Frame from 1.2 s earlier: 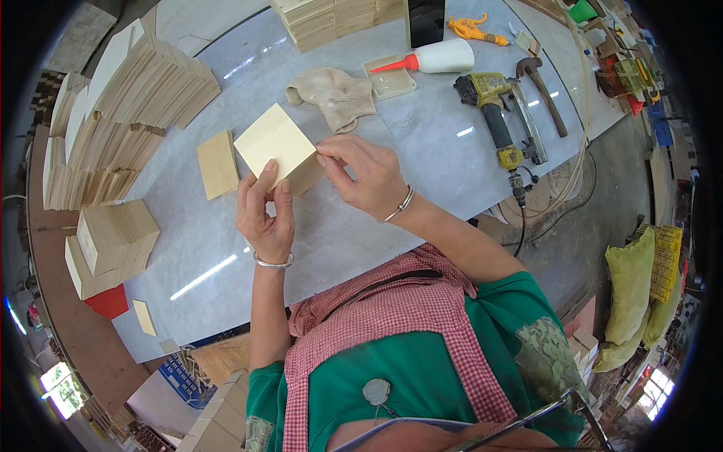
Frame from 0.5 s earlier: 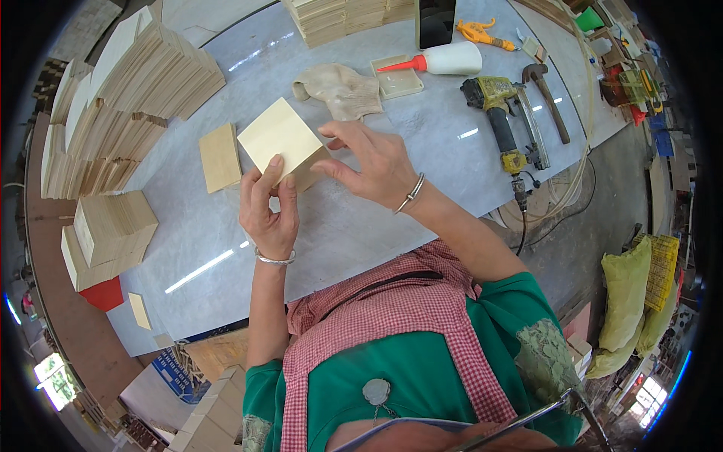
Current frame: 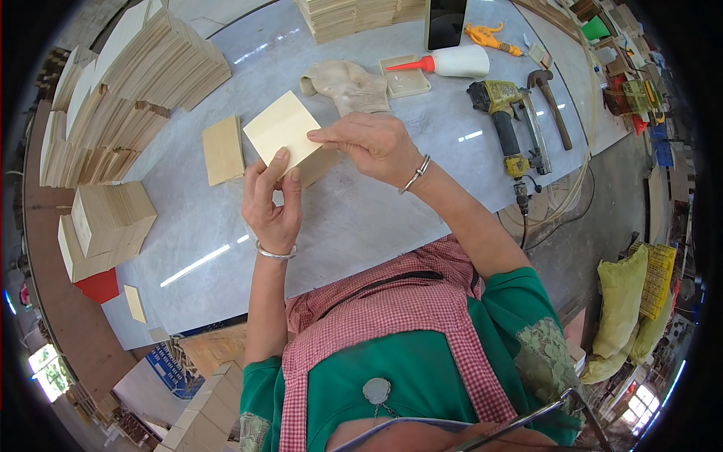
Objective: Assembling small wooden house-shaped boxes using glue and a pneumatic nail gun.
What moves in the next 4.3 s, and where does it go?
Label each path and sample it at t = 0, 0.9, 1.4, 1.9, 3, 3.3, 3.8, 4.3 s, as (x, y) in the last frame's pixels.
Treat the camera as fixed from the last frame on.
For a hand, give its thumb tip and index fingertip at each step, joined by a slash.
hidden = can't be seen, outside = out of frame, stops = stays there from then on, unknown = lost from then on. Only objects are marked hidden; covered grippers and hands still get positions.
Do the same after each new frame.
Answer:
yellow pneumatic nail gun: (506, 121) (506, 121) (508, 113) (443, 119) (373, 136) (370, 143) (344, 159) (341, 170)
left hand: (292, 170)/(283, 151) (293, 172)/(284, 154) (298, 166)/(290, 146) (305, 167)/(293, 149) (308, 167)/(297, 147) (308, 167)/(299, 150) (309, 168)/(300, 150) (297, 179)/(290, 169)
right hand: (334, 143)/(314, 134) (356, 159)/(349, 139) (500, 141)/(520, 111) (459, 170)/(468, 161) (405, 191)/(421, 182) (402, 202)/(421, 193) (384, 217)/(401, 200) (381, 226)/(397, 202)

